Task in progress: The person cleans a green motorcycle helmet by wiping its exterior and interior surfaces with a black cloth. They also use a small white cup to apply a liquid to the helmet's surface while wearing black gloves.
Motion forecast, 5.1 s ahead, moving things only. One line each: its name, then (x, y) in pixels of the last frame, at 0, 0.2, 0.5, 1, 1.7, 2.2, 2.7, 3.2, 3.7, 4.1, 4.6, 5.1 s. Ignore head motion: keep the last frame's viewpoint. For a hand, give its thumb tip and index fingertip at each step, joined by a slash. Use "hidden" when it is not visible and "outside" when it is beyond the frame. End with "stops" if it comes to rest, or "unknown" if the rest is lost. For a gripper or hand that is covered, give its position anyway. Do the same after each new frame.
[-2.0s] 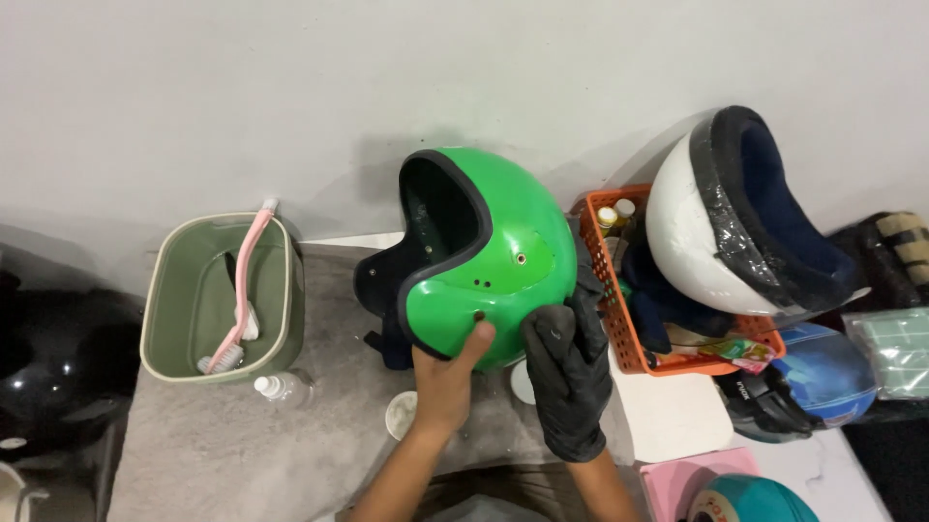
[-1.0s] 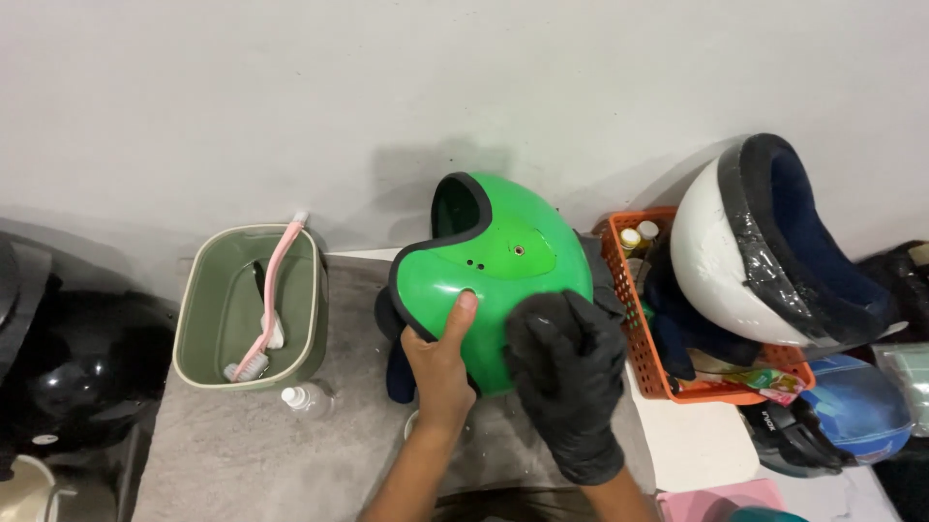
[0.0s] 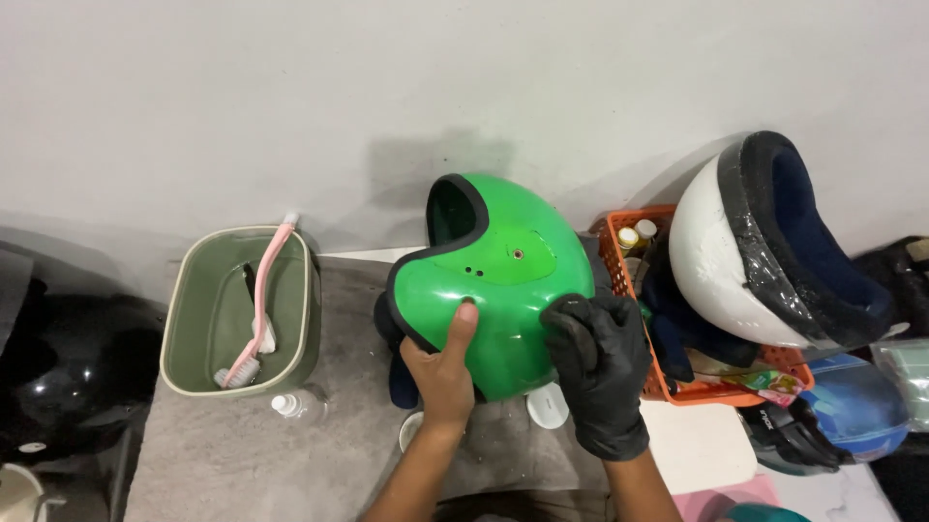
round black polishing pad: (572, 334) (572, 347) (561, 324) (571, 321) (573, 350) (597, 357) (634, 366) (557, 372) (589, 361) (617, 333) (593, 339) (581, 331)
small white cup of polish: (411, 432) (411, 432) (411, 432) (411, 432) (411, 432) (425, 444) (531, 370) (549, 359) (548, 360) (509, 451) (461, 444) (467, 434)
left hand: (472, 308)/(461, 294) (469, 311)/(456, 293) (468, 309)/(454, 293) (480, 310)/(464, 297) (452, 422)/(395, 365) (450, 464)/(412, 425) (544, 373)/(513, 322) (552, 361)/(523, 309) (555, 371)/(516, 311) (524, 481)/(501, 390) (473, 466)/(448, 413) (496, 397)/(471, 362)
right hand: (554, 320)/(557, 311) (560, 336)/(550, 327) (543, 319)/(560, 325) (548, 311)/(554, 317) (555, 341)/(564, 322) (584, 352)/(584, 336) (620, 357)/(612, 335) (548, 364)/(541, 332) (595, 357)/(578, 341) (613, 311)/(599, 304) (566, 331)/(576, 319) (569, 326)/(568, 302)

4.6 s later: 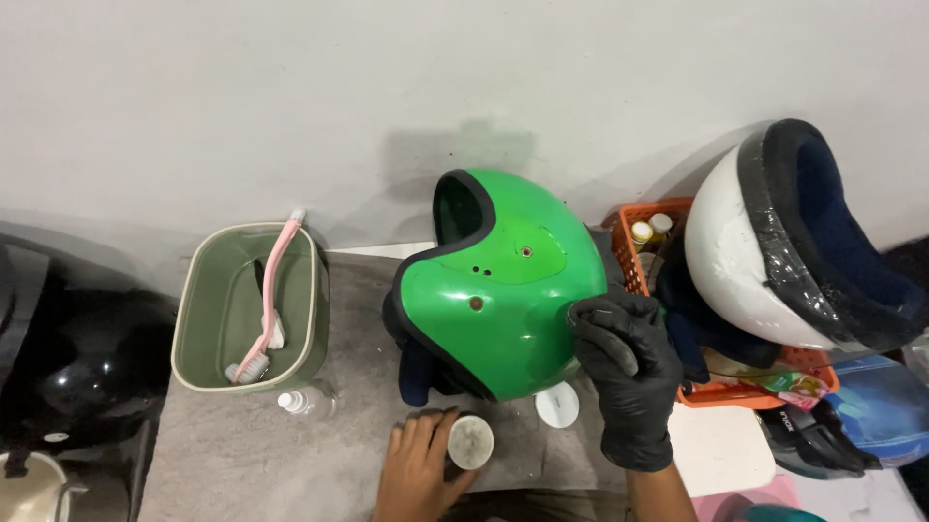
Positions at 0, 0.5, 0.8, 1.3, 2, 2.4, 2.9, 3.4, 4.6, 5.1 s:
round black polishing pad: (605, 339) (592, 333) (570, 327) (571, 344) (569, 343) (582, 322) (563, 347) (552, 365) (550, 381) (579, 346)
left hand: (482, 463)/(456, 410) (503, 398)/(479, 361) (499, 387)/(497, 377) (498, 386)/(499, 355) (501, 389)/(494, 388) (506, 386)/(423, 348) (559, 380)/(409, 311) (545, 379)/(402, 311) (541, 378)/(406, 314) (548, 387)/(404, 319)
right hand: (577, 331)/(587, 319) (579, 327)/(578, 302) (561, 343)/(555, 309) (566, 292)/(595, 311) (548, 336)/(572, 338) (563, 304)/(566, 295) (571, 320)/(569, 325) (539, 339)/(559, 352) (533, 364)/(533, 354) (559, 322)/(562, 316)

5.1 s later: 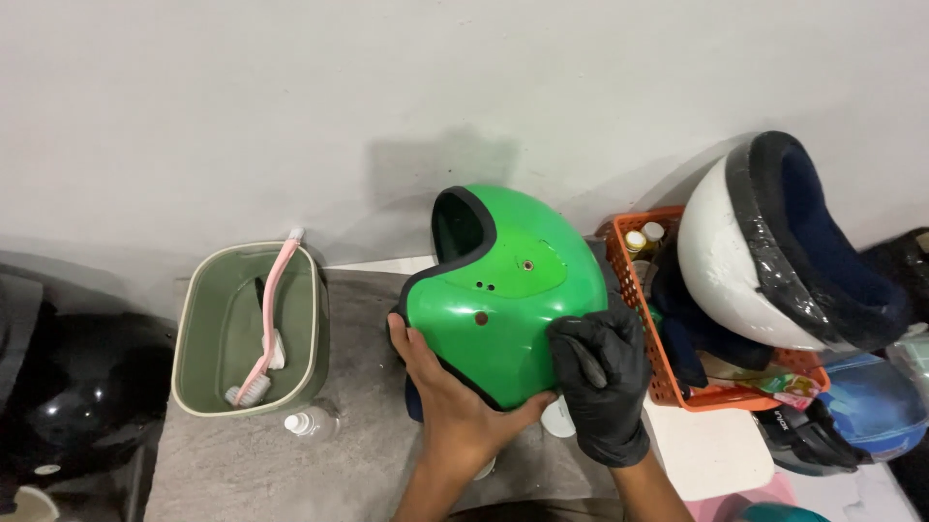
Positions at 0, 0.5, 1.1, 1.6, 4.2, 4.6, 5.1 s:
green motorcycle helmet: (504, 299) (500, 295) (504, 293) (532, 290) (519, 296) stops
round black polishing pad: (581, 355) (582, 358) (585, 347) (588, 343) (495, 317) (622, 307) (598, 325)
left hand: (551, 396)/(410, 334) (551, 400)/(409, 331) (553, 400)/(414, 329) (590, 389)/(461, 352) outside/(498, 471) (516, 336)/(473, 297) (518, 369)/(497, 316)
right hand: (560, 332)/(563, 326) (562, 322)/(565, 319) (558, 330)/(562, 329) (570, 323)/(564, 315) (483, 294)/(463, 296) (599, 292)/(592, 291) (583, 311)/(584, 302)

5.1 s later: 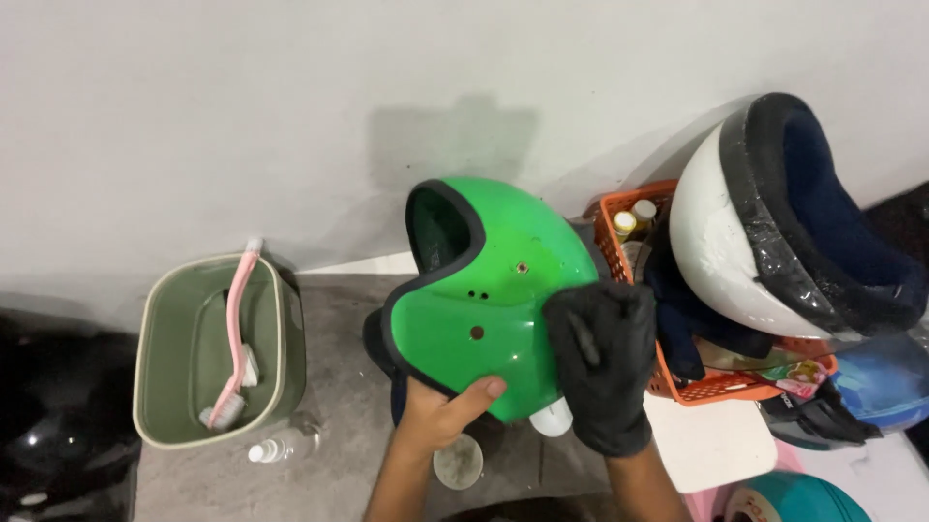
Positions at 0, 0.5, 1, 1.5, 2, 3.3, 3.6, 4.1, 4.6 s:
green motorcycle helmet: (493, 302) (478, 304) (478, 305) (472, 305) (476, 299) (475, 306) (475, 306) (471, 301) (479, 300)
round black polishing pad: (578, 334) (569, 357) (555, 388) (545, 379) (540, 389) (549, 401) (550, 405) (534, 370) (522, 266)
left hand: (495, 381)/(471, 324) (465, 386)/(440, 325) (465, 385)/(438, 324) (453, 377)/(435, 319) (455, 371)/(436, 317) (451, 371)/(440, 315) (452, 371)/(436, 311) (442, 368)/(433, 317) (467, 364)/(461, 320)
right hand: (560, 319)/(562, 307) (545, 344)/(559, 331) (533, 361)/(547, 360) (523, 352)/(529, 341) (517, 360)/(545, 345) (528, 377)/(537, 365) (531, 381)/(537, 368) (515, 351)/(537, 337) (497, 268)/(509, 262)

